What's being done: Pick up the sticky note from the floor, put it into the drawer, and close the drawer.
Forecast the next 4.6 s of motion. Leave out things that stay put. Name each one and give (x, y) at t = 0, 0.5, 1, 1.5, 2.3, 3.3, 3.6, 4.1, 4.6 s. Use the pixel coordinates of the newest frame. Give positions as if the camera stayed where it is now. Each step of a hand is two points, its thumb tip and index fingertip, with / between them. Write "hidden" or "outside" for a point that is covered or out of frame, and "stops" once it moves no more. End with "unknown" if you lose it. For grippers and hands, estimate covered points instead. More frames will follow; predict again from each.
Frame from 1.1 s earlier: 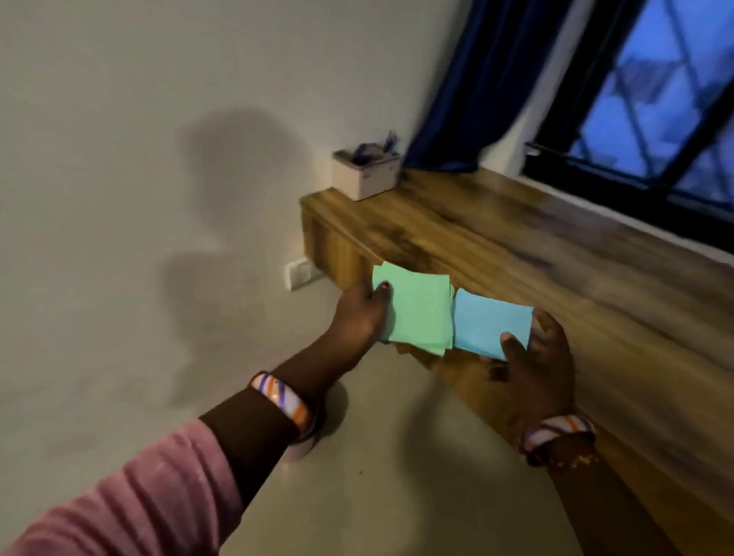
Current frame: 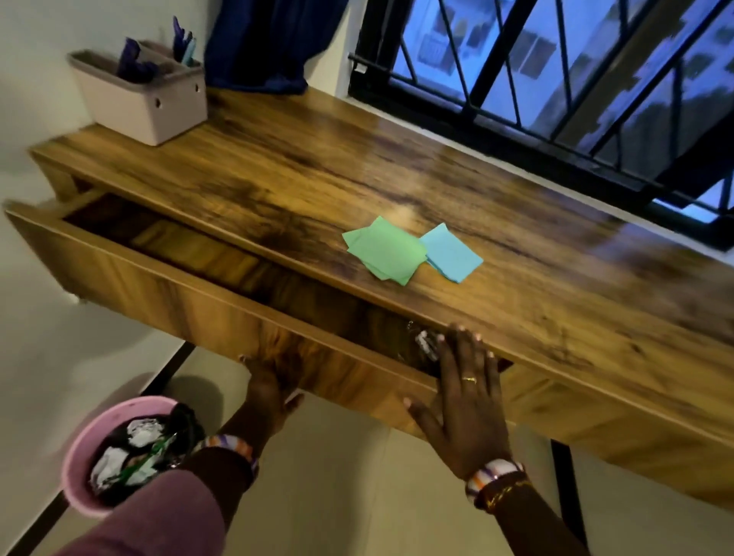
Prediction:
green sticky note stack: (385, 250) (385, 250) (385, 250) (385, 250) (378, 252) outside outside outside outside
blue sticky note stack: (451, 253) (451, 253) (451, 253) (451, 253) (446, 253) (377, 383) outside outside outside
wooden desk drawer: (241, 300) (179, 426) (150, 492) (236, 466) stops
left hand: (251, 347)/(285, 354) outside/(354, 542) outside outside (392, 255)/(353, 216) outside outside outside outside
right hand: (407, 391)/(435, 335) outside/(410, 546) outside outside (463, 266)/(462, 235) (416, 379)/(377, 366) outside outside outside

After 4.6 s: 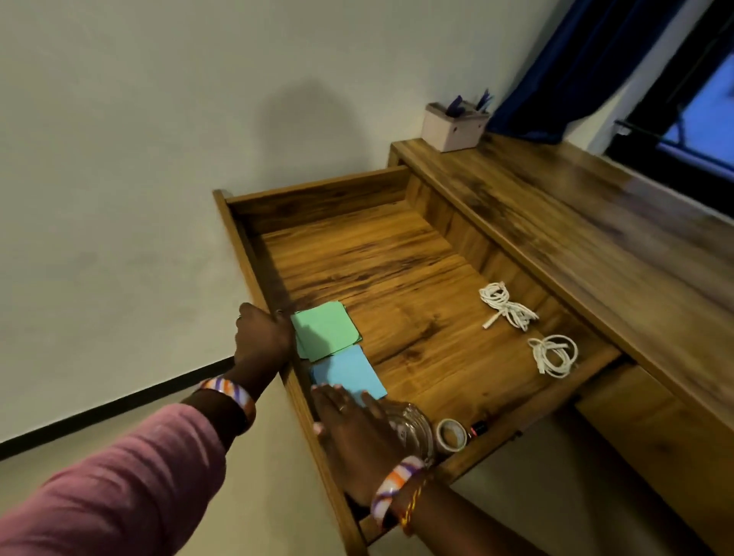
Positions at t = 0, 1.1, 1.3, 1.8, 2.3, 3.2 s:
wooden desk drawer: (390, 315) (365, 294) (365, 293) (388, 288) (428, 272) (469, 295)
left hand: (279, 311)/(255, 316) (293, 412)/(322, 380) (300, 406)/(323, 380) (349, 378)/(372, 362) (462, 319)/(494, 300) (536, 290)/(553, 274)
right hand: (320, 424)/(311, 374) (252, 508)/(305, 450) (251, 507)/(313, 454) (318, 476)/(370, 424) (472, 370)/(496, 324) (571, 340)/(584, 311)

